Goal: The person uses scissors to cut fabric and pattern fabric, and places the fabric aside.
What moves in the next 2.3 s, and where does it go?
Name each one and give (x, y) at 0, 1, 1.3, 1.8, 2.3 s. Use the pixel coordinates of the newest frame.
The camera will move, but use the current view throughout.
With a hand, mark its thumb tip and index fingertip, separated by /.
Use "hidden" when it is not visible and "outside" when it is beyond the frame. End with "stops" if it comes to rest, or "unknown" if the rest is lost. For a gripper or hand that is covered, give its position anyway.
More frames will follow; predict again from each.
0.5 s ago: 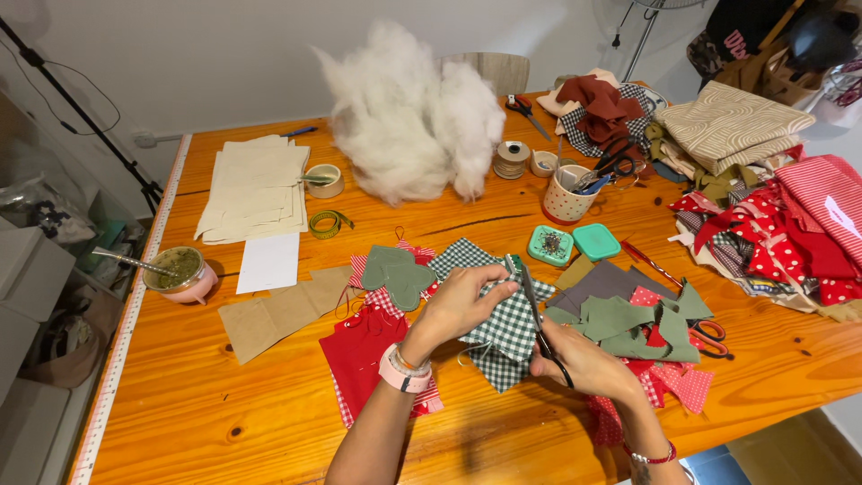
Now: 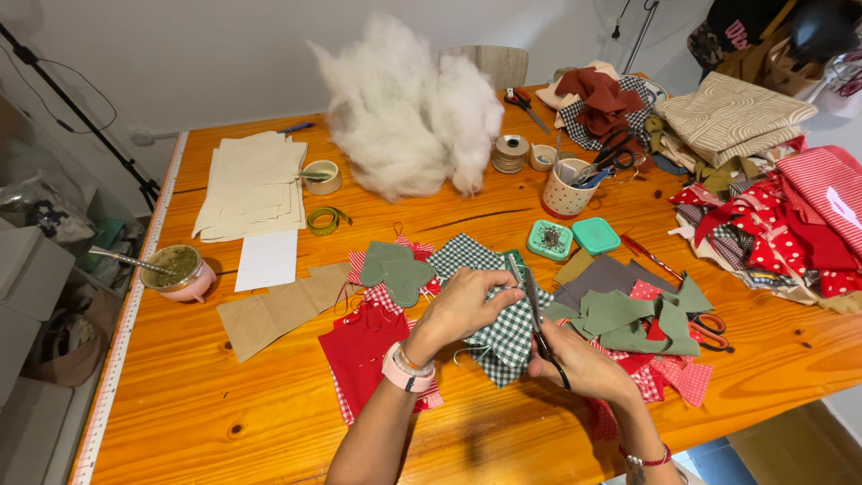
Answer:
black-handled scissors: (539, 331) (519, 343) (557, 344) (650, 293) (571, 289)
green gingham fabric heart: (502, 325) (460, 264) (395, 248) (387, 285) (387, 285)
green gingham fabric offcut: (501, 368) (496, 359) (538, 347) (632, 295) (636, 287)
green gingham fabric square: hidden (505, 309) (505, 309) (505, 309) (524, 301)
left hand: (522, 293)/(513, 301) (444, 237)/(448, 244) (371, 224)/(368, 238) (484, 285)/(469, 264) (517, 302)/(517, 290)
right hand: (524, 362)/(518, 328) (504, 380)/(524, 362) (549, 369)/(549, 359) (606, 308)/(626, 304) (536, 308)/(557, 304)

